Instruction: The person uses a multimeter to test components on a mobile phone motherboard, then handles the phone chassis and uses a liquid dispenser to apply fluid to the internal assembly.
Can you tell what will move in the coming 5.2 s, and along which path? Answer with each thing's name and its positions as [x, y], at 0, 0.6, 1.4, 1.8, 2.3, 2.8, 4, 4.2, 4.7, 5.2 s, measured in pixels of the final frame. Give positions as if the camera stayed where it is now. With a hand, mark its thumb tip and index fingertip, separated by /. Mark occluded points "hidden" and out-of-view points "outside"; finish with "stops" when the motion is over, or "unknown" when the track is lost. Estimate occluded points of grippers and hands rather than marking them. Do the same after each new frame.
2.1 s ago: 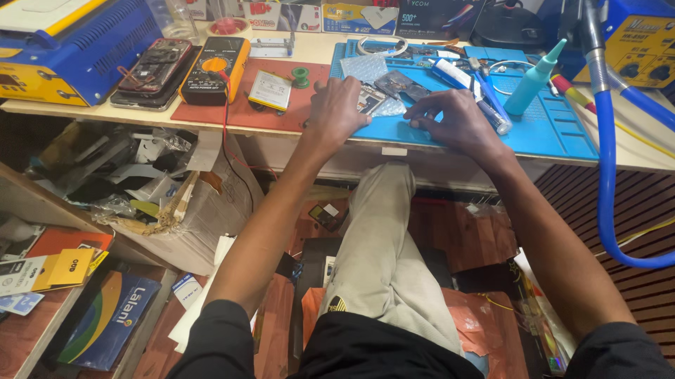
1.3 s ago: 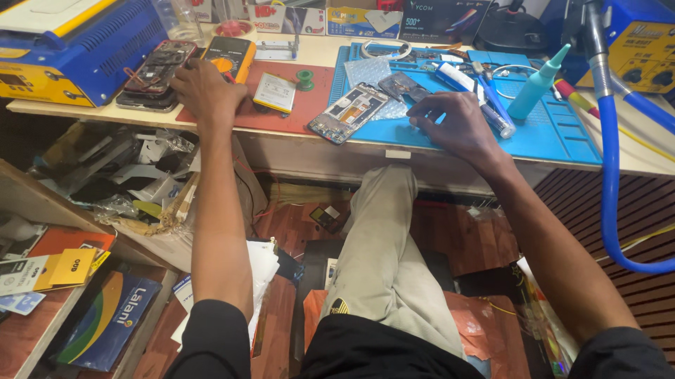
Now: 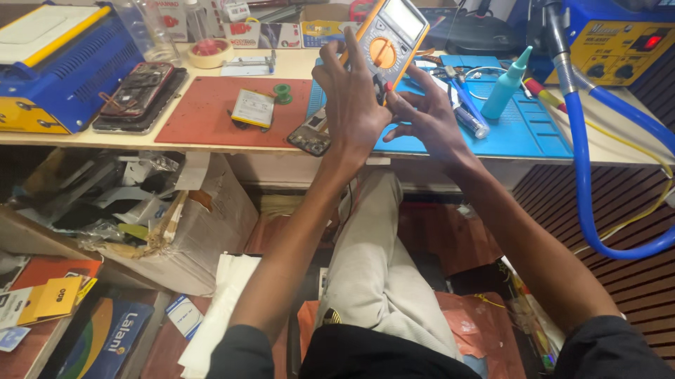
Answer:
orange and black digital multimeter: [386, 47] [367, 52] [371, 61] [370, 63] [370, 66] [380, 74] [379, 78] [378, 81] [375, 85] [375, 87]
left hand: [390, 102]/[344, 29] [370, 96]/[345, 59] [376, 107]/[350, 62] [374, 107]/[354, 66] [369, 101]/[348, 69] [370, 110]/[358, 78] [373, 84]/[365, 62] [371, 84]/[367, 66] [371, 85]/[371, 76] [374, 89]/[368, 83]
right hand: [393, 96]/[398, 64] [384, 107]/[394, 55] [383, 116]/[398, 65] [382, 119]/[395, 65] [382, 120]/[394, 69] [388, 97]/[402, 63] [392, 97]/[405, 58] [393, 102]/[403, 64] [387, 105]/[401, 70] [383, 109]/[401, 75]

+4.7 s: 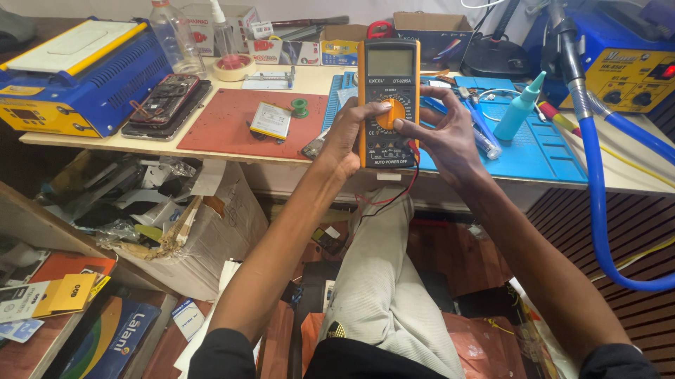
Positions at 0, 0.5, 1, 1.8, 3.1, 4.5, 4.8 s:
orange and black digital multimeter: [389, 104] [389, 106] [345, 65] [309, 92] [306, 103] stops
black test probe with lead: hidden hidden hidden hidden hidden [409, 124] [430, 117]
left hand: [385, 105]/[385, 96] [387, 108]/[382, 101] [338, 62]/[326, 55] [301, 83]/[280, 66] [426, 178]/[424, 183] [399, 112]/[401, 102] [394, 115]/[392, 112]
right hand: [400, 124]/[415, 91] [395, 128]/[414, 96] [393, 128]/[385, 131] [440, 151]/[399, 132] [436, 98]/[406, 99] [414, 149]/[416, 134] [422, 130]/[418, 130]

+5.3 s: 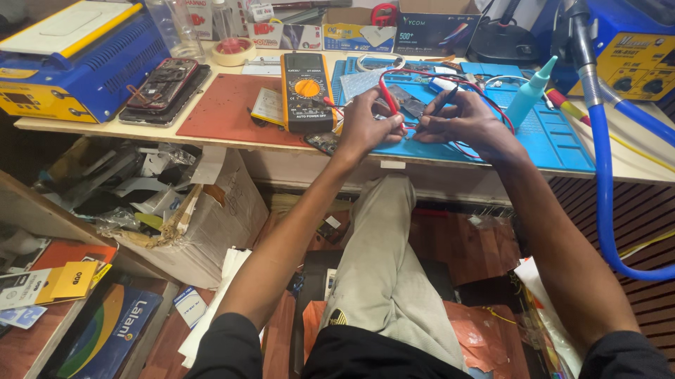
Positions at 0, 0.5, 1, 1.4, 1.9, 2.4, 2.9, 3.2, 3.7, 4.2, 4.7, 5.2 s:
black test probe with lead: [440, 106] [439, 107] [440, 107] [440, 107] [439, 106] [439, 107] [438, 107] [430, 110] [434, 108] [433, 107] [427, 112] [416, 123]
left hand: [401, 117]/[398, 103] [401, 120]/[391, 111] [403, 123]/[396, 107] [403, 125]/[397, 104] [403, 124]/[394, 111] [403, 124]/[393, 113] [404, 124]/[393, 111] [404, 124]/[395, 111] [403, 123]/[393, 109] [403, 123]/[392, 112] [406, 124]/[392, 105] [403, 125]/[385, 113]
right hand: [429, 118]/[431, 113] [425, 119]/[430, 113] [423, 123]/[428, 118] [423, 123]/[429, 117] [424, 120]/[429, 115] [423, 121]/[427, 116] [419, 125]/[425, 119] [417, 129]/[423, 123] [421, 121]/[425, 115] [417, 121]/[422, 114] [428, 110]/[418, 112] [406, 138]/[407, 123]

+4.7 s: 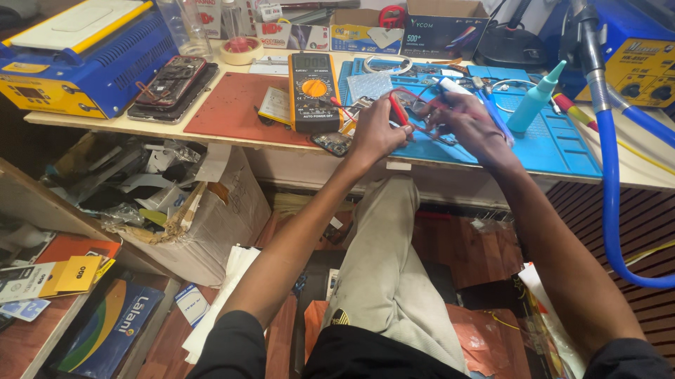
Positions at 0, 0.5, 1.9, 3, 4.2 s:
black test probe with lead: [435, 114] [423, 125] stops
left hand: [412, 125]/[399, 106] [409, 127]/[392, 114] [320, 83]/[308, 90] [320, 73]/[306, 81] [318, 82]/[313, 78]
right hand: [435, 112]/[426, 113] [412, 139]/[414, 125] stops

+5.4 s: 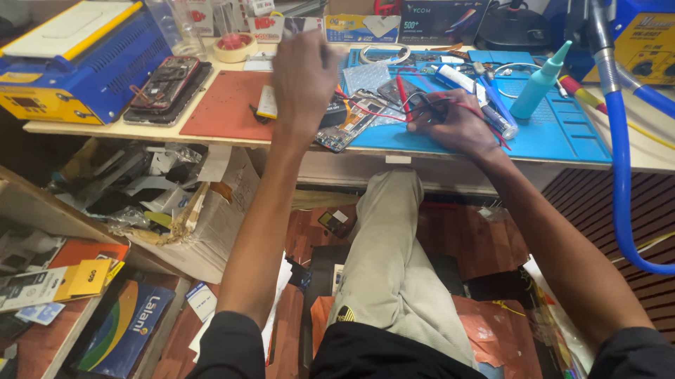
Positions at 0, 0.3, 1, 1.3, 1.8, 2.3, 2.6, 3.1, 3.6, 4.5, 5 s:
orange and black digital multimeter: [322, 95] [306, 87] stops
red test probe with lead: [404, 100] [411, 91] [369, 71] [373, 90] [373, 97] [370, 96] [371, 95] [372, 92] [377, 99] stops
black test probe with lead: [427, 108] [437, 98] [420, 100] [410, 117] [409, 120] [408, 119] [409, 109] [427, 107] [420, 107] [415, 112] [414, 112]
left hand: [350, 52]/[325, 41] [410, 120]/[402, 109] [377, 84]/[372, 81] [383, 101]/[375, 96] [384, 109]/[377, 107] [382, 111]/[377, 107] [381, 114]/[376, 107] [384, 105]/[380, 101] [387, 113]/[383, 107] stops
right hand: [411, 127]/[415, 117] [413, 122]/[417, 111] [419, 118]/[409, 119] [399, 133]/[398, 124] [397, 139]/[394, 130] [394, 138]/[393, 127] [400, 119]/[396, 117] [421, 87]/[413, 113] [405, 124]/[409, 116] [400, 129]/[405, 117] [401, 129]/[405, 118]

